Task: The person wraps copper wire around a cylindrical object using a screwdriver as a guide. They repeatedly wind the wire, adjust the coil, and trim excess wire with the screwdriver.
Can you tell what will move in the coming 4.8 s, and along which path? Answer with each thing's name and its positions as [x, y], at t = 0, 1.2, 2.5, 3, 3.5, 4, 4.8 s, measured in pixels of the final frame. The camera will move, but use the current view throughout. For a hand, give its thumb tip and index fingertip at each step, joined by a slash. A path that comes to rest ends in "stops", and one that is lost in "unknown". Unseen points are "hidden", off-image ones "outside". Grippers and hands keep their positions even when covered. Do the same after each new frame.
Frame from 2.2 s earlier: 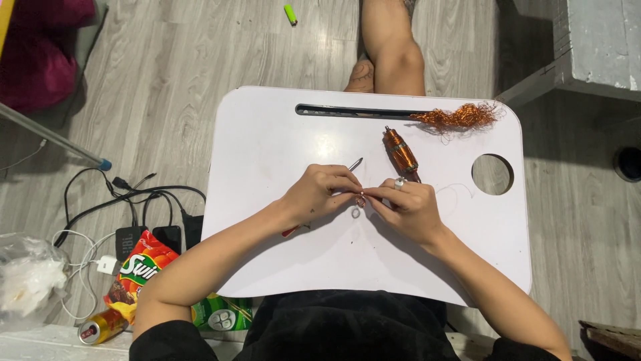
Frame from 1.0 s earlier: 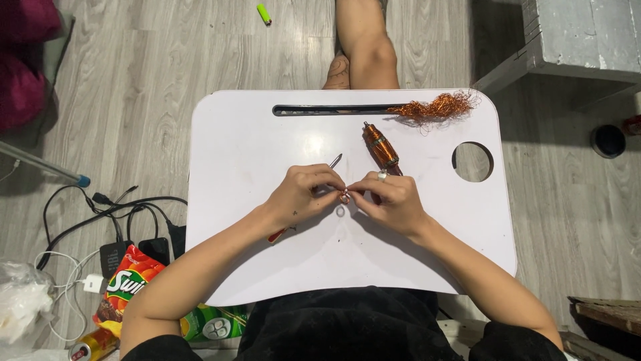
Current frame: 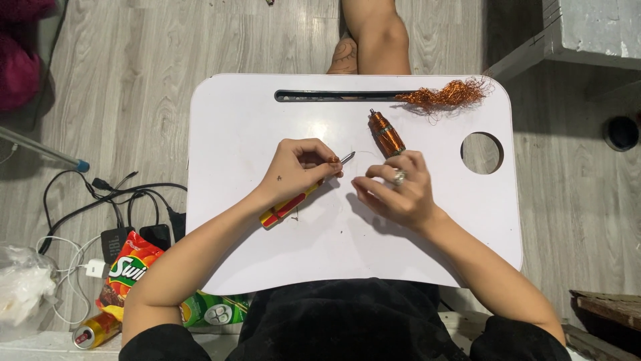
right hand: [354, 179]/[359, 181] [344, 184]/[345, 185] [352, 175]/[355, 179] [351, 177]/[357, 182] [350, 182]/[353, 172] [355, 186]/[353, 178] [355, 182]/[372, 195]

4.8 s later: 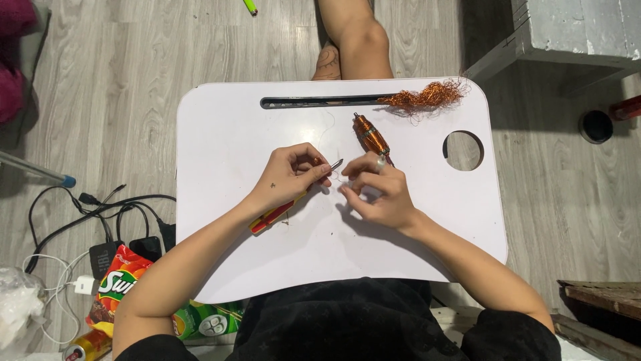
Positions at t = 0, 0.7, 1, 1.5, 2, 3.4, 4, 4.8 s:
small coil of thin copper wire: [330, 175] [331, 174] [329, 173] [332, 171] [329, 167] [328, 167] [330, 170] [323, 163]
left hand: [329, 171]/[330, 169] [331, 171]/[331, 170] [330, 168]/[330, 169] [329, 167]/[330, 168] [327, 166]/[329, 169] [326, 161]/[330, 168] [328, 162]/[332, 170] [319, 155]/[324, 163]
right hand: [340, 187]/[357, 200] [348, 190]/[350, 175] [350, 190]/[347, 174] [345, 179]/[346, 176] [358, 186]/[355, 178] [347, 177]/[345, 170] [349, 188]/[351, 182] [353, 184]/[356, 191]

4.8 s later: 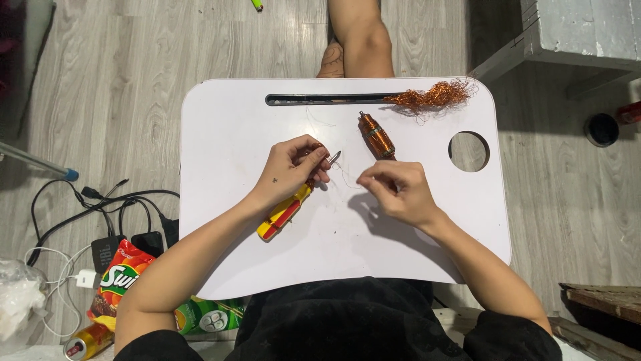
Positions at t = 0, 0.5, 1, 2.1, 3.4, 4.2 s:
small coil of thin copper wire: [330, 159] [328, 158] [327, 158] [330, 156] [346, 171] [351, 170]
left hand: [326, 151]/[330, 160] [324, 150]/[329, 159] [325, 150]/[324, 161] [326, 151]/[332, 159] [342, 179]/[341, 167] [347, 176]/[348, 169]
right hand: [360, 182]/[362, 189] [431, 228]/[429, 229] [492, 245]/[478, 252] [505, 106]/[575, 80] [363, 168]/[365, 169] [361, 176]/[362, 176]

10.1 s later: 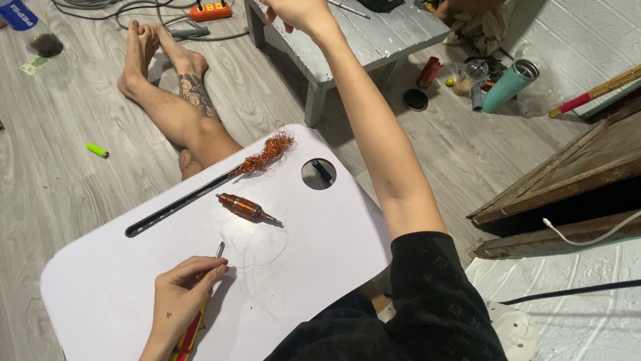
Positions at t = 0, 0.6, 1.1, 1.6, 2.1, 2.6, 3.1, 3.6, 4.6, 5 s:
left hand: [224, 269]/[227, 265] [222, 269]/[225, 267] [223, 273]/[224, 269] [221, 276]/[226, 274] [225, 278]/[231, 275] [223, 276]/[229, 274] [226, 277]/[231, 277] [216, 266]/[219, 263] [217, 262]/[217, 256] [217, 263]/[218, 256]

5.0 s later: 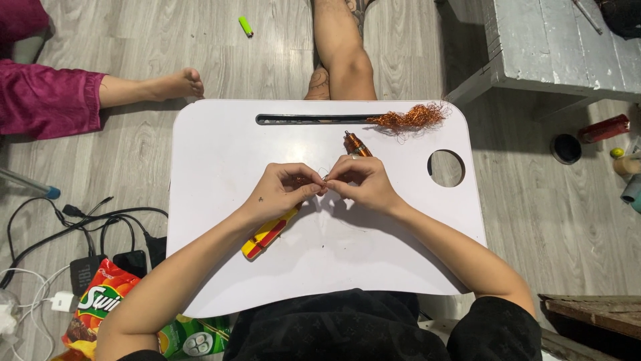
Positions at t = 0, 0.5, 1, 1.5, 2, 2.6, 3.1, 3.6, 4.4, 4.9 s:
small coil of thin copper wire: [324, 187] [325, 187] [326, 190] [323, 202] [320, 207] [336, 196] [334, 207] [335, 190] [342, 207] [341, 193]
left hand: [322, 189]/[326, 184] [322, 196]/[325, 185] [323, 196]/[328, 190] [319, 203]/[325, 204] [317, 207]/[322, 209] [332, 199]/[337, 198] [334, 211]/[335, 211] [333, 191]/[333, 187] [340, 210]/[341, 209] [337, 208]/[346, 189]
right hand: [327, 183]/[327, 179] [327, 185]/[329, 182] [338, 169]/[338, 169] [343, 168]/[341, 164] [382, 135]/[384, 125] [399, 152]/[421, 176] [411, 147]/[428, 175] [363, 191]/[355, 155] [395, 149]/[391, 144] [435, 133]/[432, 127]

